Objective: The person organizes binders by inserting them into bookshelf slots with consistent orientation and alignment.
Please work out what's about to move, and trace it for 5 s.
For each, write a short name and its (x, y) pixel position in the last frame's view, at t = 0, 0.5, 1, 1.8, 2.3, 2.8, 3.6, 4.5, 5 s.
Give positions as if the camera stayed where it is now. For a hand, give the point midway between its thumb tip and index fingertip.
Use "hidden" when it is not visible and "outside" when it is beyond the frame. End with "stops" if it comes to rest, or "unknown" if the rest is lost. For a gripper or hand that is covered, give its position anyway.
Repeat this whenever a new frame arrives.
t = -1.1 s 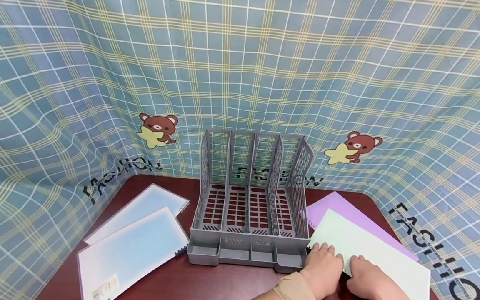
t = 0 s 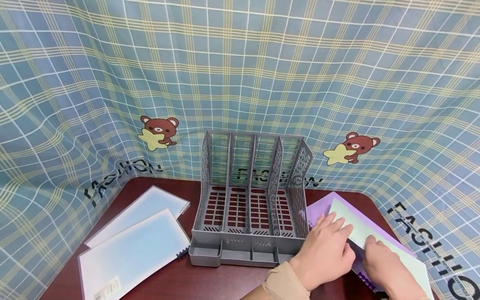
green spiral binder: (371, 236) (361, 207) (377, 203) (394, 180) (380, 173) (356, 164) (326, 165) (306, 181) (302, 185)
left hand: (349, 236) (307, 196) (261, 174) (192, 164) (201, 164) (205, 171) stops
right hand: (373, 251) (378, 222) (398, 216) (417, 204) (390, 201) (359, 191) (333, 186) (312, 197) (308, 201)

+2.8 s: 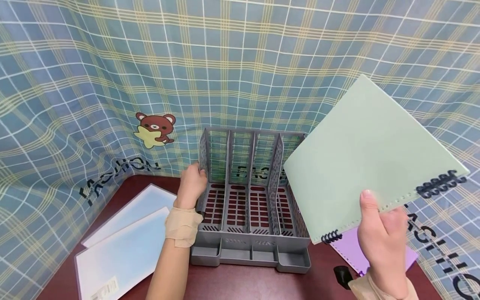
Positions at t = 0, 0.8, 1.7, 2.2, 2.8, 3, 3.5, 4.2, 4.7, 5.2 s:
green spiral binder: (360, 163) (328, 164) (307, 179) (303, 184) (305, 184) stops
left hand: (204, 169) (204, 173) (204, 172) (204, 171) (204, 171) (204, 170) (203, 166) (200, 157) (204, 151) (269, 168)
right hand: (363, 191) (335, 185) (313, 196) (309, 199) (309, 201) (308, 201) (307, 202) (353, 190) (387, 198) (369, 212)

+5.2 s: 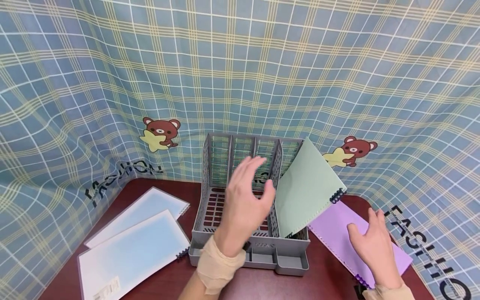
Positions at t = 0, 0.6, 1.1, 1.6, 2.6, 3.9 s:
purple spiral binder: (347, 235) (347, 235) (347, 235) (361, 235) (356, 239) (358, 240)
left hand: (269, 171) (353, 222) (363, 249) (352, 255) (341, 262) (342, 260)
right hand: (365, 216) (353, 238) unknown

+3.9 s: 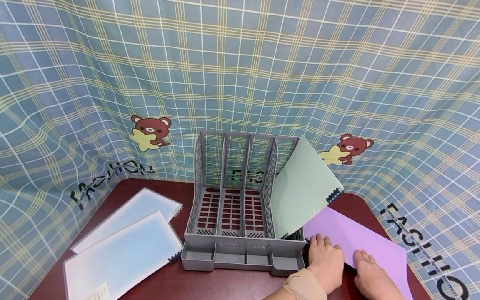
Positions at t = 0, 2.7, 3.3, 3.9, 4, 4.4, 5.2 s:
green spiral binder: (303, 188) (298, 202) (320, 197) stops
purple spiral binder: (356, 243) (427, 192) (382, 167) (333, 167) (328, 167) (310, 175) (295, 180)
left hand: (339, 260) (192, 167) (193, 173) (194, 180) stops
right hand: (362, 264) (447, 216) (346, 201) (314, 203) (311, 204) (300, 211) (286, 212)

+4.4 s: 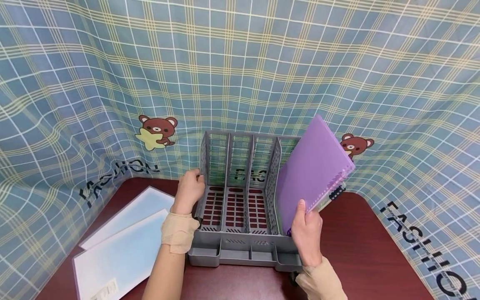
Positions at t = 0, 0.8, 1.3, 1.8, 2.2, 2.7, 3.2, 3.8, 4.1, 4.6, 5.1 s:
purple spiral binder: (313, 172) (299, 178) (298, 182) (301, 185) (305, 188) (308, 188) stops
translucent light blue spiral binder: (124, 257) (124, 257) (124, 257) (124, 257) (124, 257) (124, 257) (124, 257) (124, 257) (124, 257) (124, 257) (137, 252)
left hand: (200, 179) (200, 179) (203, 176) (201, 179) (202, 179) (200, 170) (192, 174) (169, 206) (155, 225) (130, 245) (131, 263)
right hand: (303, 208) (290, 209) (289, 223) (289, 224) (297, 228) (312, 235) (292, 225) (225, 223) (189, 238) (152, 254) (140, 268)

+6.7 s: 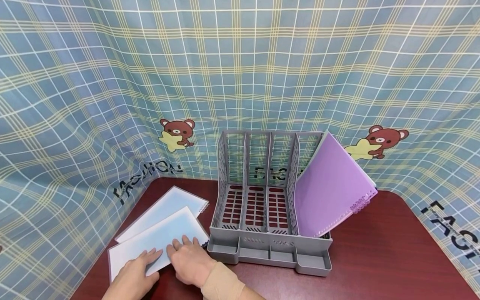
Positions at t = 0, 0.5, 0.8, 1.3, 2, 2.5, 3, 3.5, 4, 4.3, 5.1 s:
translucent light blue spiral binder: (159, 240) (157, 238) (154, 230) (164, 208) (238, 159) (321, 154) (301, 170) (307, 168) (306, 170) (299, 175) (284, 176)
left hand: (160, 264) (144, 257) (133, 231) (129, 187) (184, 173) (214, 178) (217, 180) (219, 179) (218, 179) (218, 179) (216, 186)
right hand: (171, 260) (168, 249) (168, 237) (182, 212) (256, 184) (322, 188) (311, 195) (313, 198) (311, 197) (304, 196) (290, 195)

